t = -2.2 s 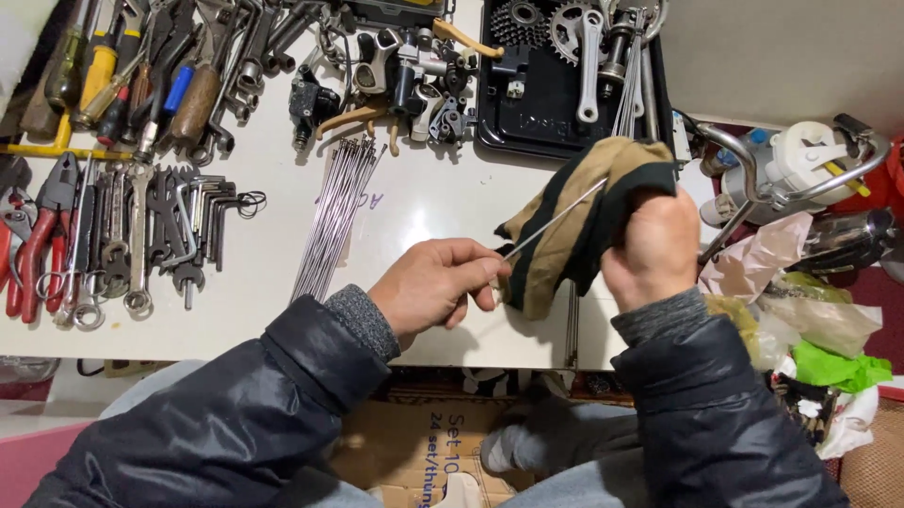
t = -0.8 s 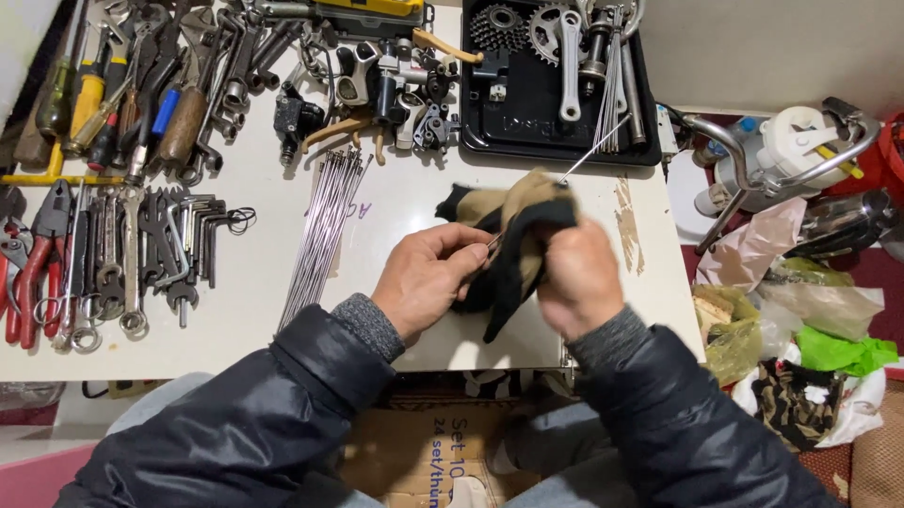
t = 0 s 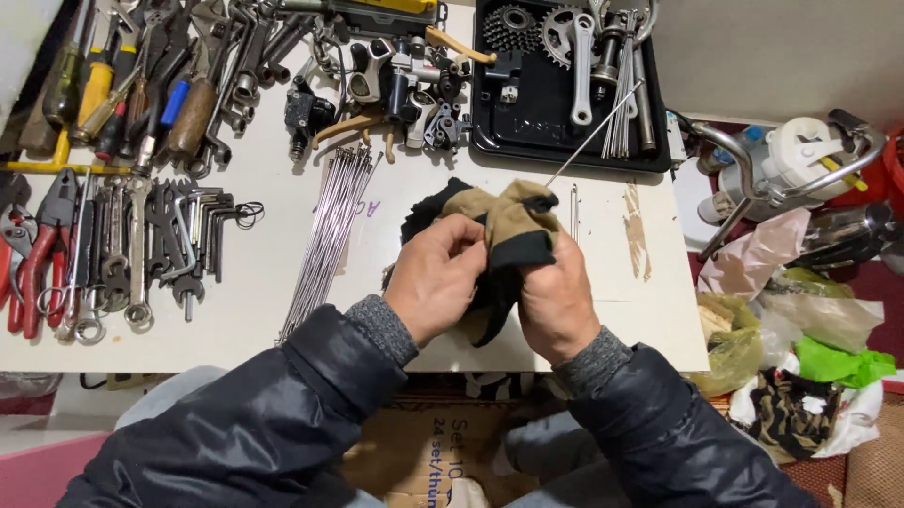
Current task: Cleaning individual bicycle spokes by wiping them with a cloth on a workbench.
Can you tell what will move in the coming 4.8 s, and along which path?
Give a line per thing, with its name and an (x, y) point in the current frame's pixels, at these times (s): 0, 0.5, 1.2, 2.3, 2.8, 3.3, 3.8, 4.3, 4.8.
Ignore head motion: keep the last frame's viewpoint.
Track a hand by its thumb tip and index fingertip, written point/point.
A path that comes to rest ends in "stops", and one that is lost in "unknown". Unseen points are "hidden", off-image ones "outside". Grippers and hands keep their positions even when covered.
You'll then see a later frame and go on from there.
tan and black striped cloth: (494, 247) (580, 207) (574, 200) (550, 220) (601, 190) (544, 223) (506, 252) (575, 206) (565, 202)
silver bicycle spoke: (551, 179) (567, 218) (559, 205) (555, 189) (578, 195) (549, 193) (540, 178) (544, 217) (563, 212)
left hand: (485, 243)/(494, 246) (496, 286)/(505, 295) (494, 275)/(497, 270) (490, 252)/(497, 260) (493, 265)/(505, 276) (490, 243)/(504, 255) (492, 248)/(487, 242) (499, 265)/(511, 275) (499, 276)/(498, 268)
right hand: (489, 232)/(485, 242) (621, 154)/(614, 187) (605, 141)/(590, 158) (553, 161)/(543, 194) (639, 107)/(627, 159) (563, 162)/(556, 191) (503, 223)/(497, 208) (582, 158)/(586, 174) (596, 149)/(591, 164)

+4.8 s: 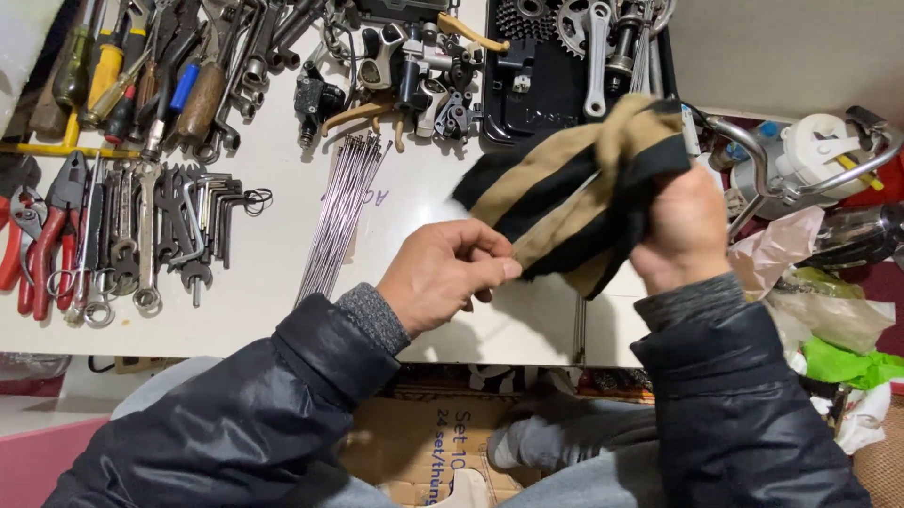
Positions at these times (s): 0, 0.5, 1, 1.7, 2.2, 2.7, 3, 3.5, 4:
tan and black striped cloth: (582, 193) (525, 249) (516, 301) (577, 202) (606, 179) (529, 234) (618, 180) (522, 240) (610, 179)
silver bicycle spoke: (579, 205) (550, 175) (524, 298) (575, 164) (598, 178) (568, 167) (600, 176) (565, 158) (577, 189)
left hand: (512, 268)/(510, 261) (505, 249)/(507, 243) (477, 188)/(491, 152) (493, 224)/(514, 213) (510, 247)/(525, 253) (507, 224)/(507, 211) (498, 255)/(507, 259) (502, 227)/(506, 228) (499, 257)/(507, 269)
right hand: (616, 140)/(611, 155) (510, 207)/(504, 215) (493, 246)/(531, 291) (594, 141)/(560, 175) (657, 117)/(629, 156) (528, 190)/(523, 191) (651, 126)/(656, 140) (514, 219)/(519, 219) (624, 133)/(652, 115)

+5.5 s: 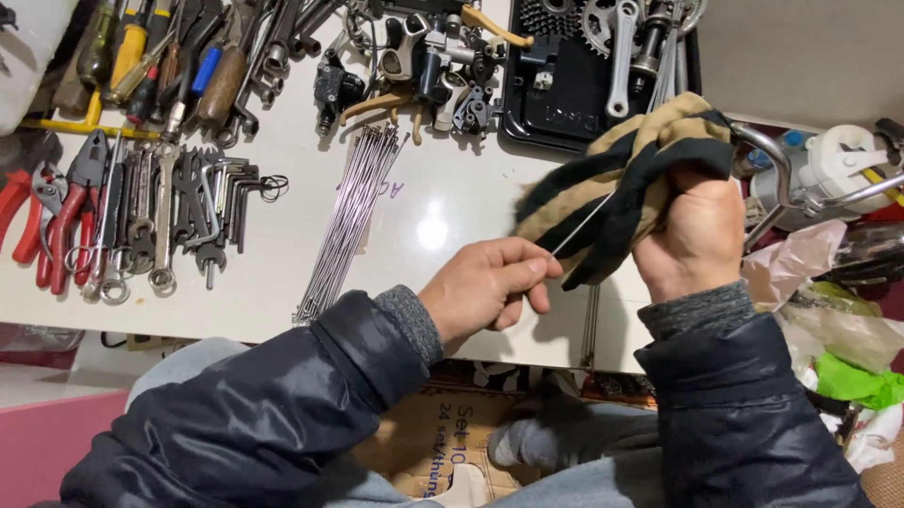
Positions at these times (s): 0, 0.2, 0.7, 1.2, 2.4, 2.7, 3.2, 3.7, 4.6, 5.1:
tan and black striped cloth: (629, 183) (604, 195) (606, 188) (575, 226) (542, 246) (617, 177) (521, 239) (592, 189) (628, 161) (540, 214)
silver bicycle spoke: (614, 192) (612, 174) (600, 183) (584, 181) (557, 188) (554, 223) (548, 179) (535, 239) (566, 197) (552, 175)
left hand: (543, 265)/(557, 277) (534, 247)/(547, 251) (526, 241)/(538, 244) (522, 253)/(527, 242) (507, 266)/(507, 253) (501, 279)/(506, 278) (502, 250)/(501, 244) (488, 282)/(493, 282) (501, 264)/(500, 259) (504, 249)/(499, 240)
right hand: (664, 132)/(669, 124) (620, 151)/(620, 144) (655, 140)/(646, 135) (565, 169)/(556, 179) (549, 173)/(550, 172) (647, 124)/(633, 133) (534, 182)/(521, 181) (604, 131)/(592, 161) (640, 112)/(634, 115) (562, 163)/(560, 163)

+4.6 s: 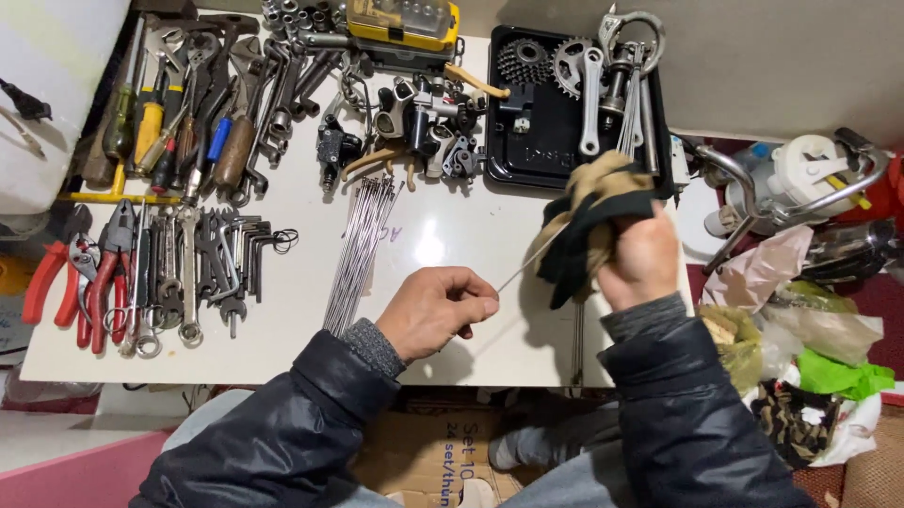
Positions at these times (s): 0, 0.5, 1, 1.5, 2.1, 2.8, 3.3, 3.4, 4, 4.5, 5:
tan and black striped cloth: (590, 223) (523, 265) (563, 234) (571, 220) (495, 249) (501, 231) (550, 216) (516, 228) (572, 212) (544, 216) (518, 230)
silver bicycle spoke: (545, 246) (532, 227) (557, 220) (545, 246) (540, 205) (549, 189) (539, 241) (550, 191) (560, 228) (544, 224) (548, 193)
left hand: (493, 306)/(492, 299) (494, 293)/(491, 284) (488, 280)/(500, 274) (492, 309)/(495, 304) (491, 276)/(495, 268) (501, 272)/(510, 268) (499, 286)/(502, 284) (489, 263)/(494, 259) (504, 288)/(503, 290) (499, 275)/(510, 276) (494, 263)/(506, 269)
right hand: (597, 183)/(592, 187) (538, 222)/(536, 223) (570, 200)/(561, 201) (608, 174)/(607, 183) (516, 208)/(508, 243) (544, 208)/(515, 233) (592, 180)/(562, 186) (567, 211)/(539, 215) (627, 174)/(602, 170) (562, 173)/(539, 197) (552, 205)/(531, 227)

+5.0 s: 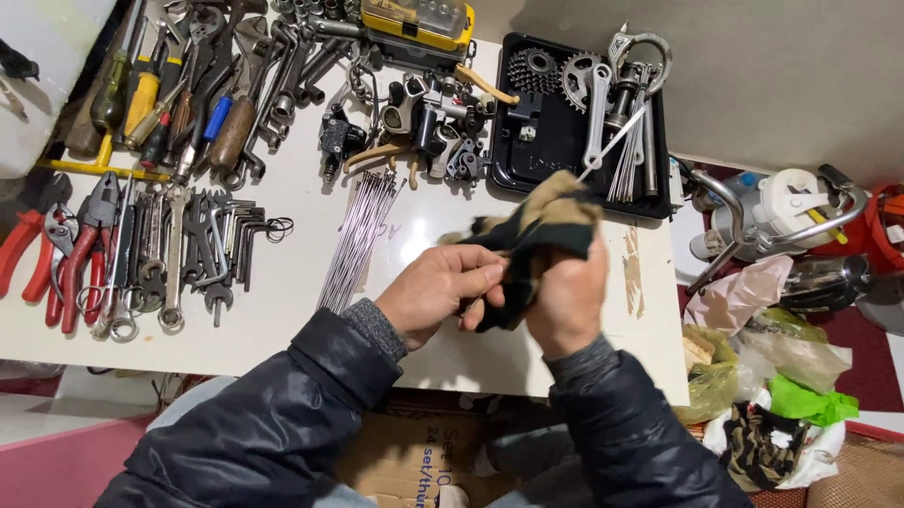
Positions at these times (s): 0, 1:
tan and black striped cloth: (530, 237) (512, 249)
silver bicycle spoke: (558, 202) (533, 215)
right hand: (565, 215)/(544, 235) (519, 236)/(517, 215)

